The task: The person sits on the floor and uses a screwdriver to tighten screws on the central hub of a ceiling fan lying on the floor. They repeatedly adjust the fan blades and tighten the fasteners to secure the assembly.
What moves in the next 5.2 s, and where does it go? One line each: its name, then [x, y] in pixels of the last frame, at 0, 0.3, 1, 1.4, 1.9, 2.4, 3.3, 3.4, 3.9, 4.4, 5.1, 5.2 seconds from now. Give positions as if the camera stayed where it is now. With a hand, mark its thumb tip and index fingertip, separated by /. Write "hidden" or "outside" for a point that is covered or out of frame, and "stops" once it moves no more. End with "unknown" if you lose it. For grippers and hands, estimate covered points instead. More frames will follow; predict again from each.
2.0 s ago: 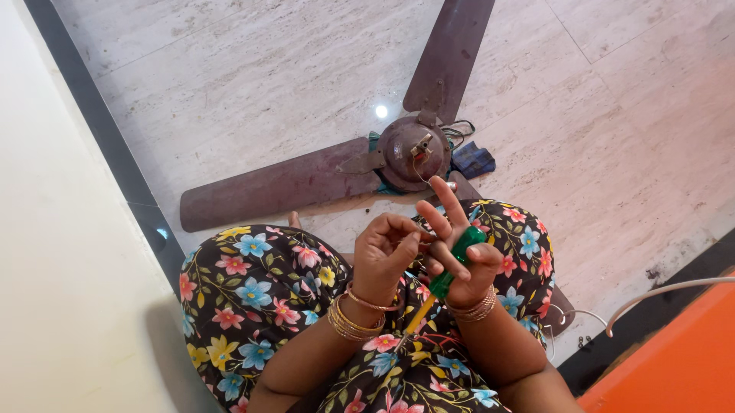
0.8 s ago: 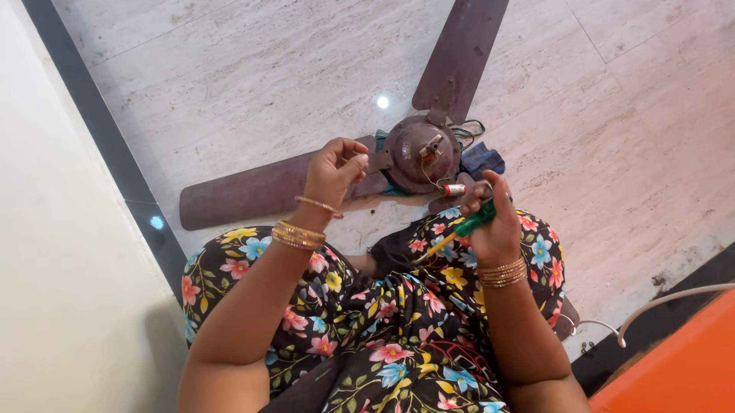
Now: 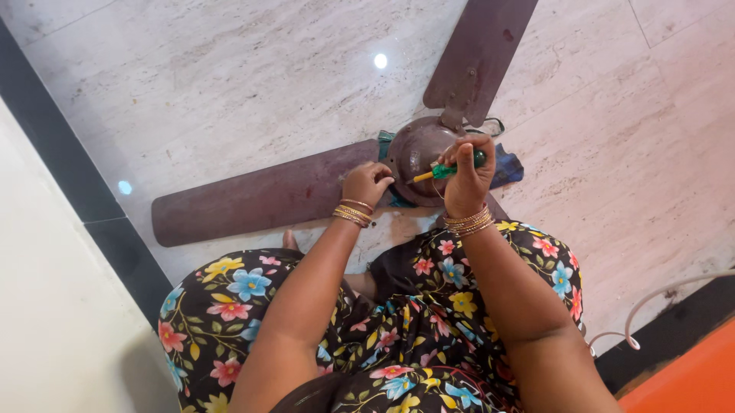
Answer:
green-handled screwdriver: [440, 172] [445, 174] [436, 171] [432, 173] [423, 171] [420, 168] [418, 169] [419, 168] [416, 172] [413, 173] [410, 177] [410, 180]
right hand: [469, 145]/[463, 146] [479, 142]/[469, 142] [460, 157]/[454, 153] [444, 164]/[443, 159] [421, 165]/[423, 151] [420, 170]/[423, 152] [420, 176]/[419, 150] [423, 176]/[423, 150] [414, 179]/[414, 153] [413, 181]/[411, 155] [410, 190]/[402, 158] [414, 191]/[400, 160]

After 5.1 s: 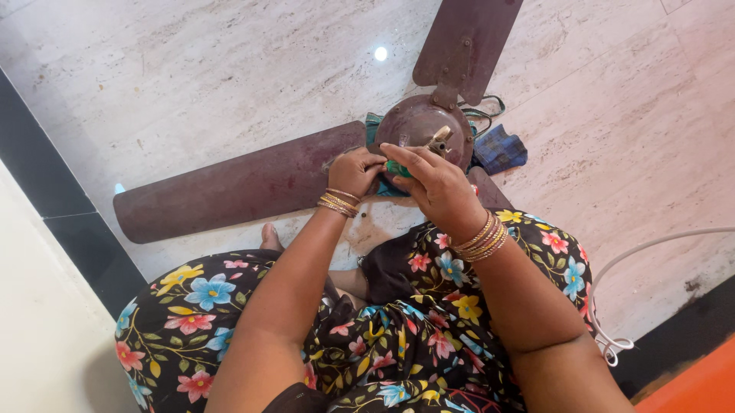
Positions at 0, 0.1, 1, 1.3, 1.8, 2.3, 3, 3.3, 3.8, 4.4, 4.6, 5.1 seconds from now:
green-handled screwdriver: [395, 166] [395, 170] [398, 166] [398, 158] [402, 159] [399, 157] [397, 154] [395, 155] [397, 158] [404, 154] [408, 150] [401, 150]
left hand: [384, 167]/[385, 161] [383, 167]/[384, 161] [382, 166]/[383, 161] [381, 166]/[382, 160] [383, 172]/[384, 161] [399, 168]/[393, 147] [398, 170]/[399, 151] [395, 169]/[397, 150] [390, 171]/[397, 153] [385, 163]/[392, 131] [390, 161]/[395, 128] [416, 160]/[406, 135]
right hand: [397, 180]/[385, 145] [401, 182]/[381, 147] [393, 178]/[388, 149] [390, 170]/[390, 134] [389, 169]/[399, 139] [400, 168]/[401, 138] [401, 176]/[414, 128] [392, 173]/[406, 140] [393, 173]/[392, 144] [386, 168]/[401, 146] [388, 161]/[404, 140] [395, 166]/[399, 144]

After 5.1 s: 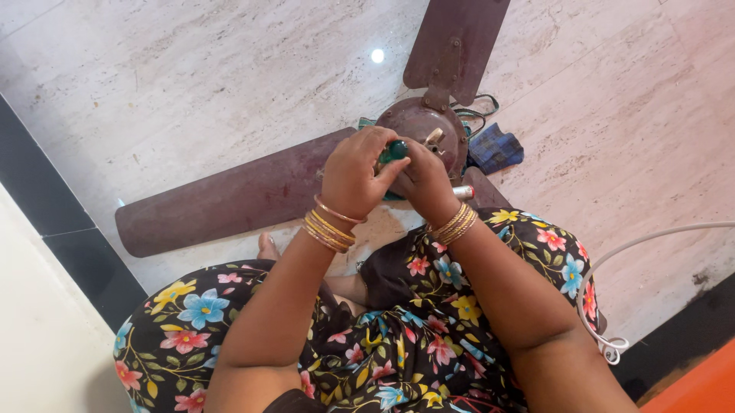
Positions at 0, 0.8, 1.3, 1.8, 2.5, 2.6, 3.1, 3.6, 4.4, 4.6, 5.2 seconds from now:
left hand: [407, 162]/[396, 138] [409, 167]/[420, 142] [405, 164]/[413, 136] [400, 156]/[410, 120] [412, 157]/[395, 133] [412, 156]/[397, 134] [411, 153]/[389, 137] [412, 154]/[381, 146] [408, 154]/[383, 143] [407, 155]/[385, 142] [399, 160]/[400, 139]
right hand: [389, 169]/[391, 147] [388, 175]/[386, 162] [392, 169]/[396, 158] [389, 161]/[387, 155] [393, 156]/[395, 143] [391, 157]/[394, 140] [387, 162]/[391, 148] [388, 167]/[389, 153] [387, 166]/[392, 152] [386, 162]/[390, 147] [393, 163]/[396, 154]

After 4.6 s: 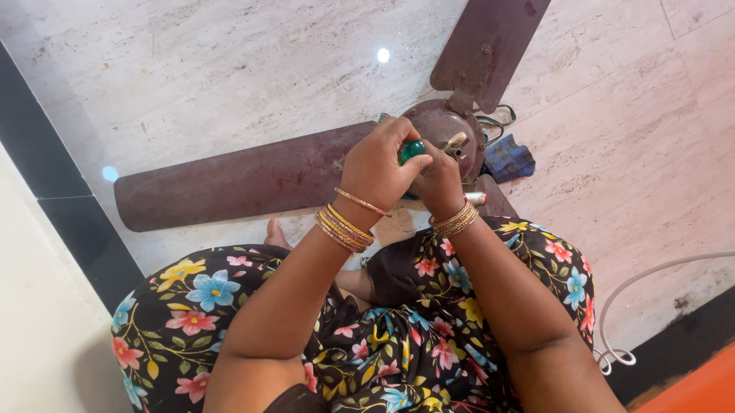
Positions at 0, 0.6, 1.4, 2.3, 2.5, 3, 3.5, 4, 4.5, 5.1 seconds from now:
left hand: [431, 159]/[411, 143] [422, 162]/[425, 141] [414, 157]/[421, 148] [428, 157]/[423, 131] [431, 158]/[422, 133] [430, 158]/[421, 135] [430, 158]/[419, 136] [431, 159]/[419, 136] [426, 156]/[422, 130] [424, 154]/[422, 128]
right hand: [401, 162]/[407, 147] [405, 163]/[409, 155] [399, 164]/[404, 155] [403, 167]/[409, 164] [403, 169]/[409, 167] [404, 168]/[411, 164] [403, 170]/[407, 157] stops

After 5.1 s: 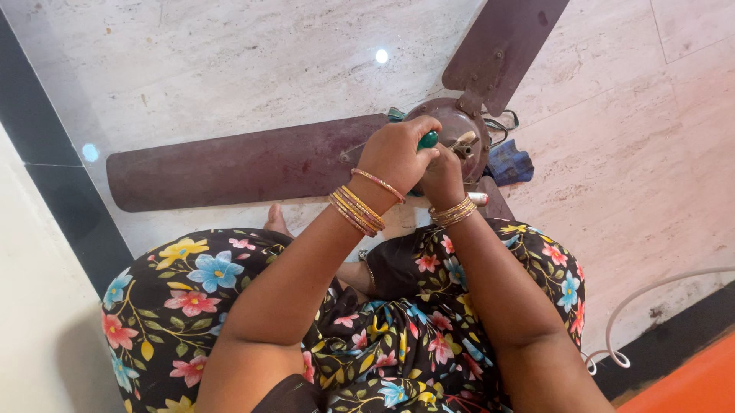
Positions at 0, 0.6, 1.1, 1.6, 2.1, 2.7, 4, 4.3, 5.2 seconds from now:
green-handled screwdriver: [426, 141] [426, 143] [430, 142] [429, 144] [431, 152] [425, 149] [425, 147] [425, 144] [415, 125]
left hand: [437, 151]/[438, 125] [434, 152]/[437, 127] [437, 152]/[437, 129] [442, 154]/[437, 133] [444, 162]/[438, 140] [439, 156]/[434, 131] [432, 154]/[432, 136] [430, 153]/[433, 133] [433, 131]/[425, 107]
right hand: [409, 158]/[417, 154] [411, 158]/[416, 150] [411, 164]/[416, 158] [412, 165]/[418, 159] [413, 166]/[419, 159] [412, 167]/[417, 163] [410, 166]/[413, 166] [409, 163]/[416, 165] [378, 212]/[380, 199]

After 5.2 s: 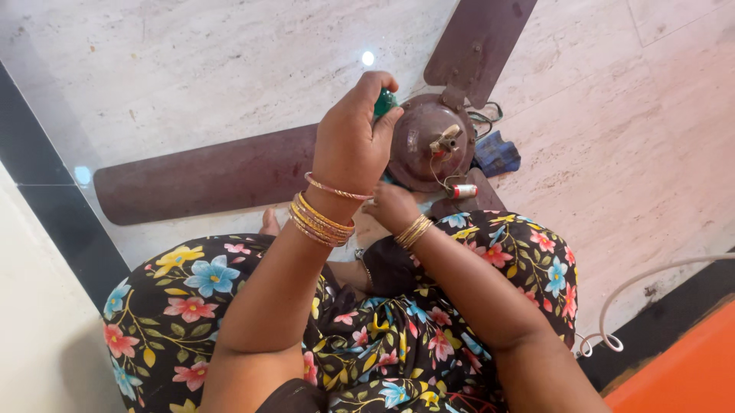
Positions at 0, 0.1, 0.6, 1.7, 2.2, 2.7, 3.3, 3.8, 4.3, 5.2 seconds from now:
green-handled screwdriver: [385, 104] [390, 130] [310, 235] [295, 182] [304, 192] [311, 180] [329, 175] [325, 172] [326, 174] [331, 175]
small metal screw: hidden hidden hidden hidden hidden [408, 193] [379, 166] [373, 162] hidden hidden
left hand: [403, 110]/[392, 86] [407, 135]/[398, 112] [317, 235]/[305, 219] [305, 181]/[288, 165] [317, 189]/[297, 177] [326, 181]/[305, 165] [343, 176]/[323, 158] stops
right hand: [366, 204]/[367, 191] [360, 219]/[357, 210] [352, 230]/[354, 225] [355, 261]/[347, 252] [360, 245]/[356, 239] [411, 196]/[412, 189] [382, 162]/[386, 157] [378, 160]/[375, 158] [373, 161]/[374, 162] [369, 160]/[375, 163]

